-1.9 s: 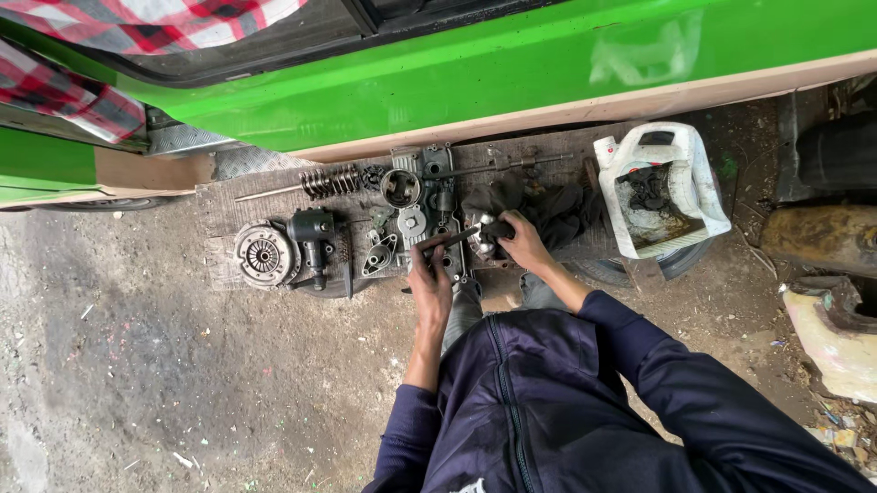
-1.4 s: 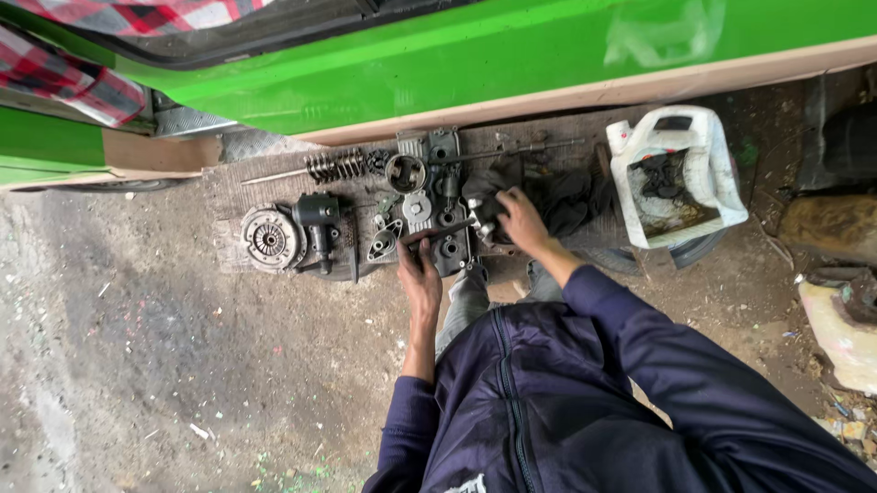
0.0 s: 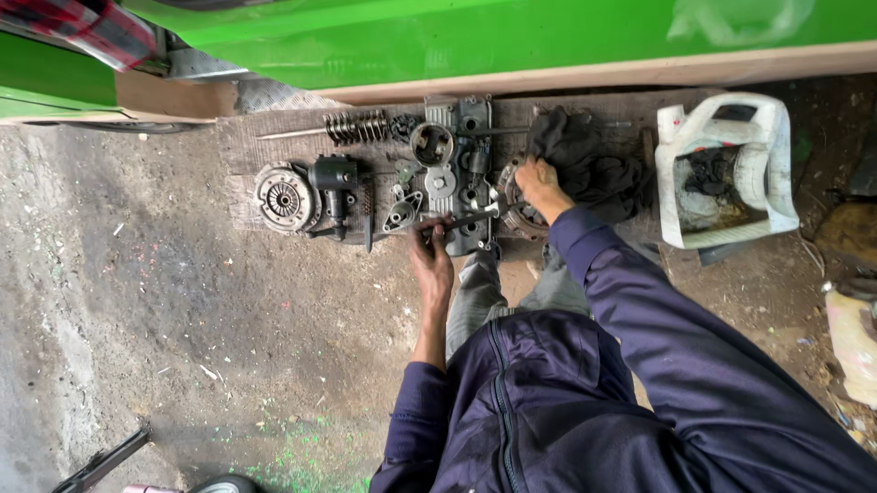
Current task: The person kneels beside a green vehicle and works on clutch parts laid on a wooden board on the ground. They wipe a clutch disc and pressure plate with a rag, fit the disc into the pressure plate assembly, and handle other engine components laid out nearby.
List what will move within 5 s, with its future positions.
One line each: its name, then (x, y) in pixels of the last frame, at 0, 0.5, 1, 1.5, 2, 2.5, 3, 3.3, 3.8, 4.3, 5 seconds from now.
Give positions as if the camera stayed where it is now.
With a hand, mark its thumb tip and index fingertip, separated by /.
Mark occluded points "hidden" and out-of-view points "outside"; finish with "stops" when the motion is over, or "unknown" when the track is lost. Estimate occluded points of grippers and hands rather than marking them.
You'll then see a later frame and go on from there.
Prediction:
metal shaft tool with shiny end: (462, 220) (474, 217) (492, 202) (541, 183) (551, 181) (545, 182) (534, 170) (532, 161) (555, 175) (550, 156) (535, 139)
dark rag: (573, 157) (569, 177) (604, 178) (661, 154) stops
left hand: (439, 227)/(440, 222) (448, 220)/(447, 216) (480, 197)/(474, 193) (541, 182)/(534, 174) (566, 186)/(562, 170) (540, 170)/(532, 162) (535, 174)/(526, 163) (549, 182)/(542, 169) (558, 178)/(552, 166) (562, 168)/(567, 149) (546, 140)/(543, 124)
right hand: (528, 182)/(523, 173) (534, 191)/(539, 166) (609, 164)/(626, 147) (559, 191)/(569, 153) (541, 191)/(554, 158) (547, 198)/(555, 152) (557, 192)/(552, 167) (538, 144)/(528, 124) (600, 201)/(591, 197) (546, 139)/(538, 135) (568, 149)/(551, 133)

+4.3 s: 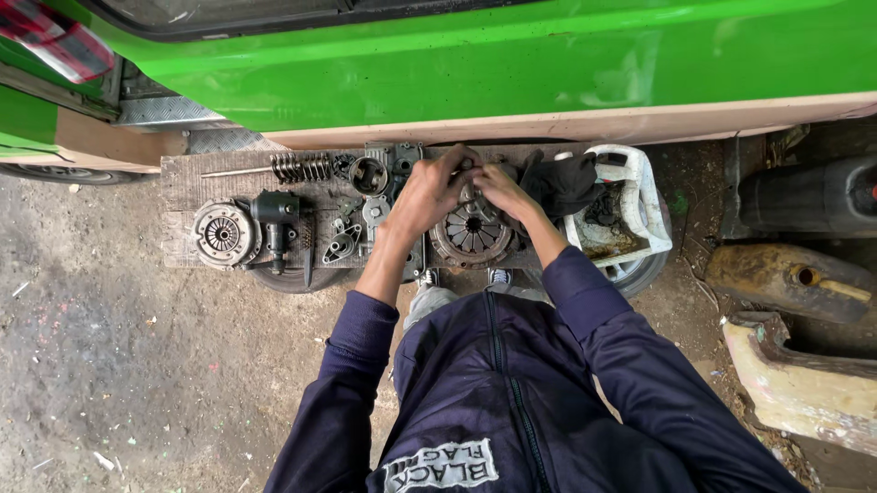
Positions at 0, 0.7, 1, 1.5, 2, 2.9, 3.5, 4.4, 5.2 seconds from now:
metal shaft tool with shiny end: (467, 179) (452, 161) (466, 159) (477, 159) (498, 171) (491, 180) (490, 186) (486, 178) (495, 200)
left hand: (471, 175)/(473, 159) (456, 151)/(453, 138) (473, 152)/(471, 138) (485, 155)/(479, 142) (508, 167)/(501, 154) (490, 174)/(489, 161) (489, 178)/(490, 166) (487, 168)/(486, 156) (500, 198)/(506, 183)
right hand: (467, 173)/(461, 172) (482, 175)/(469, 166) (462, 160)/(458, 161) (523, 175)/(509, 182) (505, 169)/(497, 160) (531, 203)/(526, 194) (497, 177)/(493, 163) (478, 255)/(471, 252) (482, 182)/(471, 170)

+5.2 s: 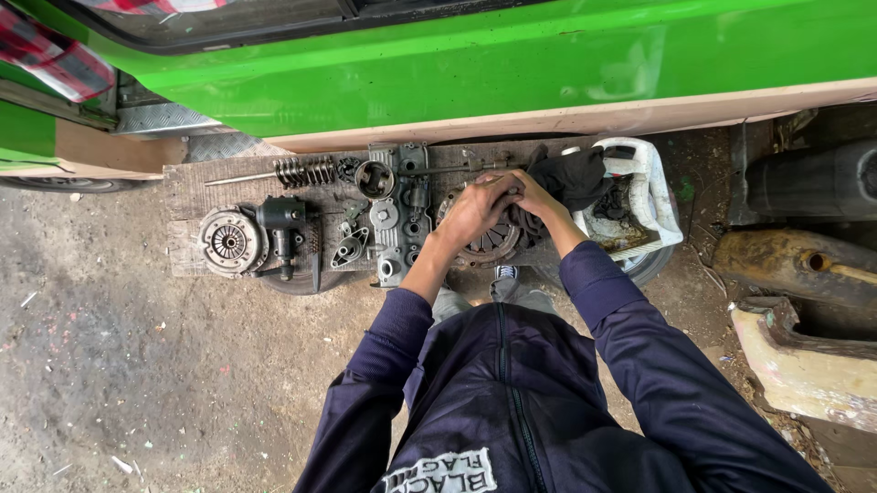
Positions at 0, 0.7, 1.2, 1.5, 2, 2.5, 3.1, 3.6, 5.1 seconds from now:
metal shaft tool with shiny end: (504, 200) (499, 189) (489, 189) (490, 197) (498, 197) (493, 197) (496, 196) (493, 187) (498, 196)
left hand: (511, 199)/(516, 184) (504, 186)/(505, 171) (487, 187)/(488, 177) (490, 189)/(488, 178) (501, 201)/(507, 187) (489, 188)/(490, 179) (501, 206)/(505, 192) (491, 185)/(488, 175) (501, 183)/(499, 172)
right hand: (490, 182)/(478, 169) (520, 192)/(519, 180) (497, 260)/(493, 260) (518, 213)/(514, 206) (485, 203)/(469, 177) (541, 227)/(537, 220) (489, 200)/(473, 178) (539, 258)/(539, 268) (508, 194)/(508, 189)

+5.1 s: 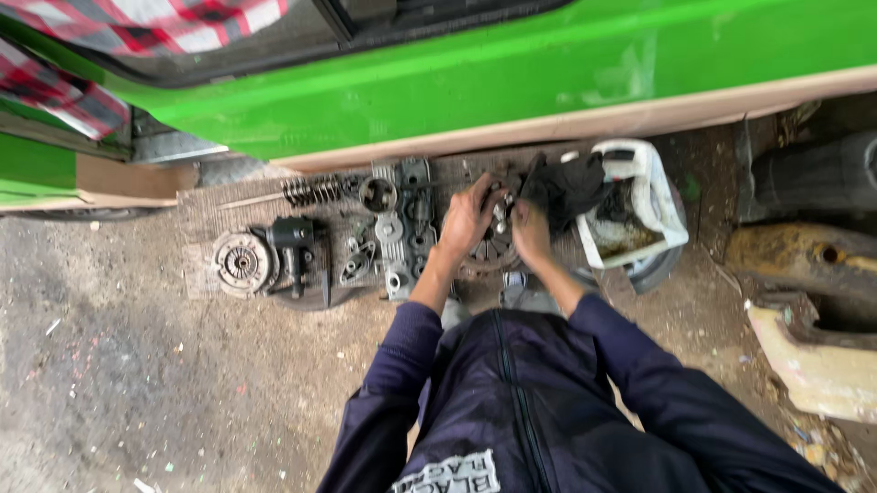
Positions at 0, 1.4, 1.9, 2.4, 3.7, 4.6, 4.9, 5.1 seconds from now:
metal shaft tool with shiny end: (499, 205) (506, 198) (507, 203) (506, 203) (502, 199) (515, 203) (518, 201) (512, 198)
left hand: (501, 193)/(498, 183) (510, 196)/(508, 181) (514, 201)/(510, 182) (511, 201)/(507, 187) (507, 198)/(505, 184) (514, 196)/(511, 180) stops
right hand: (509, 203)/(509, 198) (489, 247)/(489, 228) (524, 224)/(537, 202) (519, 233)/(526, 224) (530, 232)/(525, 220) (536, 220)/(528, 221) (532, 218)/(530, 205) (524, 207)/(520, 184)

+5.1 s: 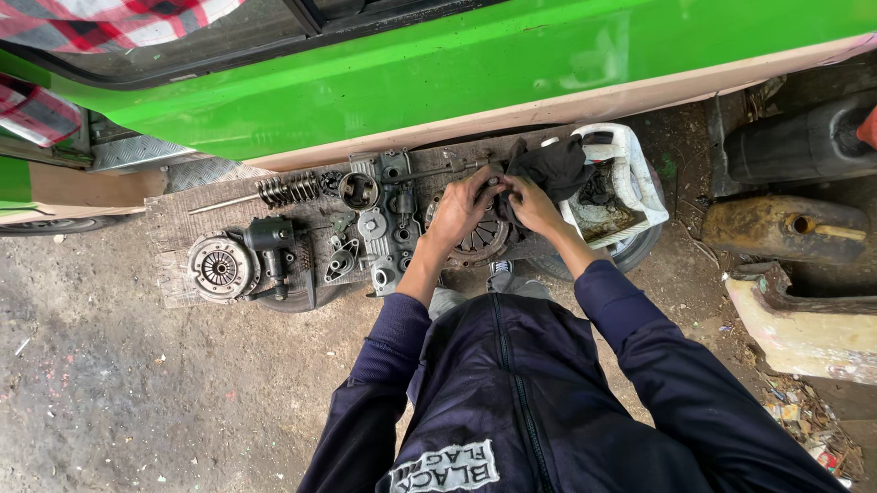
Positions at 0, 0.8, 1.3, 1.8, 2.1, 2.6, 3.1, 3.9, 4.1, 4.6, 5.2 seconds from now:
right hand: (507, 194)/(502, 171) (525, 202)/(518, 191) (498, 194)/(487, 185) (509, 198)/(514, 186) (500, 245)/(494, 249) (511, 200)/(502, 172) (516, 224)/(509, 227) (494, 200)/(475, 178) (500, 195)/(487, 179) (517, 215)/(517, 218) (503, 253)/(495, 243)

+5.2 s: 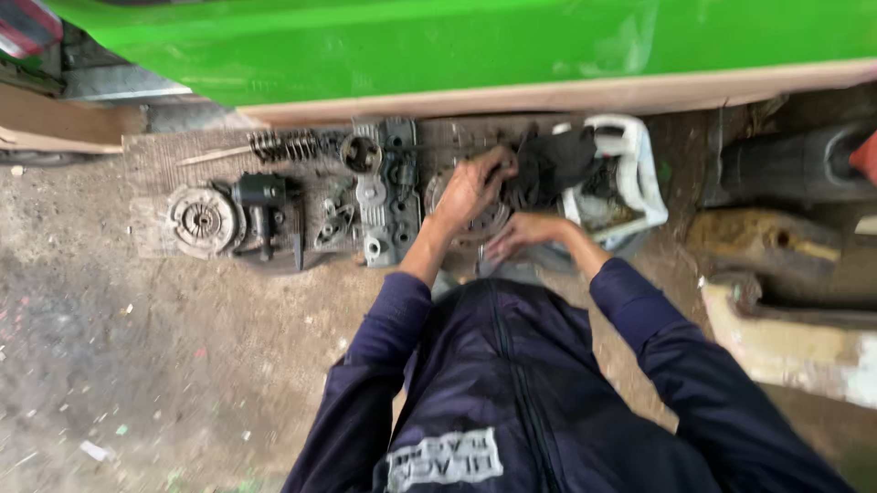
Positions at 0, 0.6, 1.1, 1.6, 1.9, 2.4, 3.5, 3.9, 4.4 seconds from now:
metal shaft tool with shiny end: (502, 173) (501, 169) (519, 180) (509, 170) (502, 170) (508, 173) stops
right hand: (501, 234)/(493, 224) (513, 186)/(516, 153) (536, 197)/(539, 207) (512, 175)/(510, 160) (515, 177)/(513, 175) (520, 195)/(517, 202) (522, 186)/(520, 167) (522, 217)/(518, 223) (529, 193)/(524, 188)

